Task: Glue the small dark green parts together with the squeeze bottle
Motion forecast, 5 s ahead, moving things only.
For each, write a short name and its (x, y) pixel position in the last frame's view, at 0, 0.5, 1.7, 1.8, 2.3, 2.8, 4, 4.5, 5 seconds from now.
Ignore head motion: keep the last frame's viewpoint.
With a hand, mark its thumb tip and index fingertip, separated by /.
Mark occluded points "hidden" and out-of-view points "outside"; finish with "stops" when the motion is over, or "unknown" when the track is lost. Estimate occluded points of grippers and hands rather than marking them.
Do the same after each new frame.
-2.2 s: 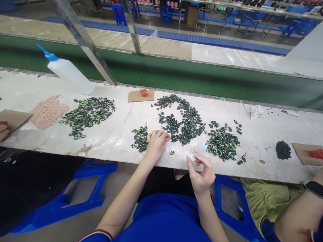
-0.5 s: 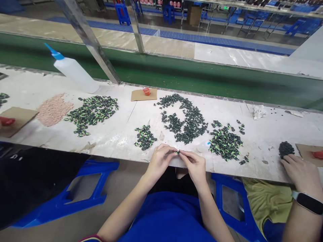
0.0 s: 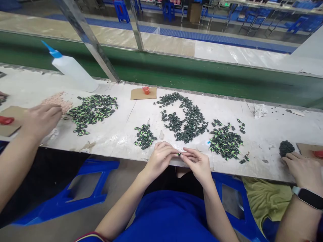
small squeeze bottle with blue tip: (204, 145) (204, 145) (204, 145) (204, 145) (204, 149) (198, 151) (191, 150) (193, 151) (203, 146)
left hand: (175, 152)/(180, 154) (176, 156)/(182, 159) (154, 137)/(160, 140) (155, 137)/(161, 140) (173, 150)/(174, 151) (172, 151)/(173, 149) (172, 150)/(173, 150) (172, 150)/(172, 149) (174, 141)/(175, 142)
right hand: (181, 156)/(181, 150) (181, 160)/(186, 157) (221, 146)/(223, 141) (210, 149)/(216, 142) (199, 153)/(204, 151) (196, 151)/(197, 153) (190, 149)/(191, 154) (192, 149)/(195, 156) (198, 148)/(209, 146)

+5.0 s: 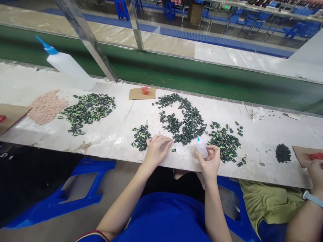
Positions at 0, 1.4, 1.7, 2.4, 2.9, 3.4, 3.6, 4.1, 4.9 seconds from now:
small squeeze bottle with blue tip: (201, 149) (203, 145) (203, 145) (203, 145) (203, 145) (203, 145) (203, 145) (201, 148) (193, 154)
small black and lime part: (174, 150) (175, 150) (176, 152) (180, 158) (181, 160) (209, 159) hidden hidden hidden
small dark green part: hidden (180, 150) (178, 151) (181, 158) (182, 159) (209, 158) hidden hidden hidden
small black and lime part: hidden hidden hidden hidden hidden hidden hidden (162, 147) (174, 150)
left hand: (172, 142)/(173, 144) (173, 150)/(175, 150) (172, 151)/(176, 151) (174, 155)/(179, 158) (176, 155)/(184, 157) (184, 161)/(190, 152) (159, 145)/(160, 141) (161, 146)/(163, 146) (171, 151)/(172, 148)
right hand: (197, 151)/(207, 148) (182, 152)/(179, 152) (179, 153)/(175, 152) (180, 159)/(178, 159) (182, 160)/(181, 162) (210, 160)/(209, 160) (220, 151)/(228, 145) (194, 151)/(200, 149) (193, 151)/(193, 156)

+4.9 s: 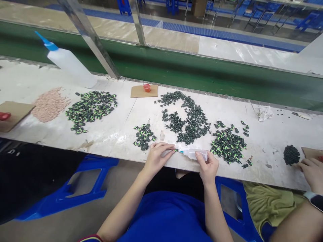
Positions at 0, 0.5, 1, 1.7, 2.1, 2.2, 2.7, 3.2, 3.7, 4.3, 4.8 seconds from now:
small squeeze bottle with blue tip: (196, 155) (195, 154) (195, 154) (197, 153) (204, 146) (203, 145) (202, 142) stops
small black and lime part: (177, 150) (176, 150) (176, 150) (177, 150) (176, 150) (176, 149) (174, 149) (168, 143) (171, 152) (180, 159) (182, 162)
small dark green part: hidden hidden hidden hidden hidden hidden hidden (177, 138) (173, 150) (181, 158) (184, 161)
left hand: (174, 151)/(174, 148) (174, 151)/(174, 148) (173, 151)/(174, 148) (174, 151)/(174, 148) (174, 152)/(175, 148) (174, 152)/(175, 148) (173, 149)/(174, 148) (166, 144)/(168, 143) (169, 150)/(172, 150) (176, 157)/(180, 158) (178, 158)/(184, 161)
right hand: (196, 152)/(196, 156) (196, 151)/(196, 157) (196, 151)/(196, 159) (200, 151)/(199, 153) (198, 147)/(209, 145) (197, 147)/(207, 143) (196, 147)/(209, 141) (180, 139)/(177, 139) (174, 151)/(174, 152) (182, 160)/(185, 153) (182, 163)/(186, 155)

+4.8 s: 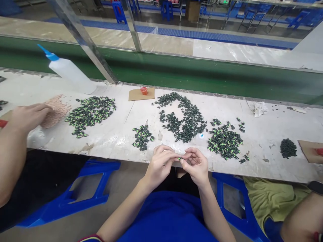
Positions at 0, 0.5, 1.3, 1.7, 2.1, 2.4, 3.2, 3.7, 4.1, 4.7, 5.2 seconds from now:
small squeeze bottle with blue tip: (199, 140) (199, 140) (201, 145) (197, 149) (188, 152) (188, 152) (187, 152) (192, 149) (201, 139) (203, 142) (203, 142)
small black and lime part: (180, 159) (209, 153) hidden hidden hidden hidden hidden hidden hidden hidden hidden
small dark green part: (181, 158) (209, 152) hidden hidden hidden hidden hidden hidden hidden hidden hidden
left hand: (175, 155)/(181, 157) (176, 153)/(180, 145) (168, 146)/(171, 145) (168, 150)/(171, 146) (169, 148)/(169, 147) (169, 149)/(169, 148) (169, 148)/(169, 148) (169, 148)/(168, 149) (169, 149)/(169, 148) (167, 148)/(170, 148) (163, 145)/(167, 143)
right hand: (179, 160)/(184, 152) (209, 155)/(210, 155) (194, 147)/(202, 145) (193, 150)/(196, 151) (186, 151)/(187, 153) (185, 152)/(186, 154) (185, 150)/(186, 155) (192, 149)/(193, 150) (197, 142)/(207, 137) (179, 142)/(172, 139) (175, 142)/(172, 144)

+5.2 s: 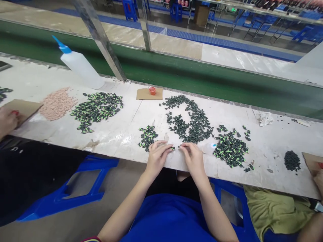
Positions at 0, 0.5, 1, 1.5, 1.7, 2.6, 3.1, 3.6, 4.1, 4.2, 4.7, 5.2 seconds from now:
small squeeze bottle with blue tip: (208, 147) (208, 147) (208, 147) (208, 147) (208, 147) (208, 147) (207, 147) (204, 155) (189, 155) stops
small black and lime part: (173, 148) (175, 152) (184, 160) (187, 162) (187, 161) hidden hidden hidden hidden hidden hidden hidden
small dark green part: (179, 147) (177, 151) (185, 158) (188, 161) (188, 161) hidden hidden hidden hidden hidden hidden hidden
left hand: (169, 148)/(173, 146) (171, 151)/(176, 151) (178, 156)/(187, 157) (178, 157)/(189, 159) (178, 158)/(188, 161) (158, 144)/(157, 141) (155, 141)/(162, 142) (172, 151)/(172, 152) (167, 152)/(168, 151) stops
right hand: (181, 146)/(178, 148) (179, 153)/(175, 152) (187, 161)/(185, 164) (187, 163)/(186, 165) (186, 162)/(187, 167) (228, 157)/(229, 156) (203, 151)/(209, 148) (200, 156)/(202, 152) (189, 152)/(188, 155) stops

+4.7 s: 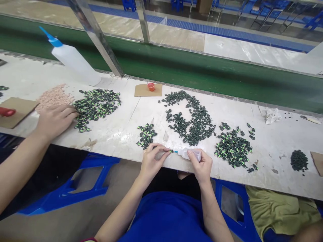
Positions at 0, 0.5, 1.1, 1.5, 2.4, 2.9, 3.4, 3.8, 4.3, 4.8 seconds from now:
small squeeze bottle with blue tip: (189, 154) (189, 154) (192, 154) (213, 147) (209, 148) stops
small black and lime part: (172, 151) (172, 151) (172, 151) (174, 150) (174, 150) (173, 150) (174, 152) (176, 155) (183, 163) (189, 166)
small dark green part: hidden hidden hidden hidden hidden hidden (179, 152) (178, 154) (184, 162) (190, 166)
left hand: (168, 151)/(169, 151) (168, 151)/(169, 152) (168, 152)/(169, 152) (170, 151)/(172, 151) (172, 150)/(173, 150) (172, 150)/(173, 149) (170, 150)/(173, 151) (171, 154)/(176, 154) (177, 159)/(183, 161) (179, 161)/(188, 164)
right hand: (189, 151)/(188, 154) (189, 151)/(188, 155) (193, 151)/(192, 155) (209, 151)/(219, 155) (187, 142)/(182, 138) (187, 134)/(184, 135) (181, 153)/(178, 149) (178, 157)/(177, 156) (184, 163)/(184, 157) (188, 167)/(195, 158)

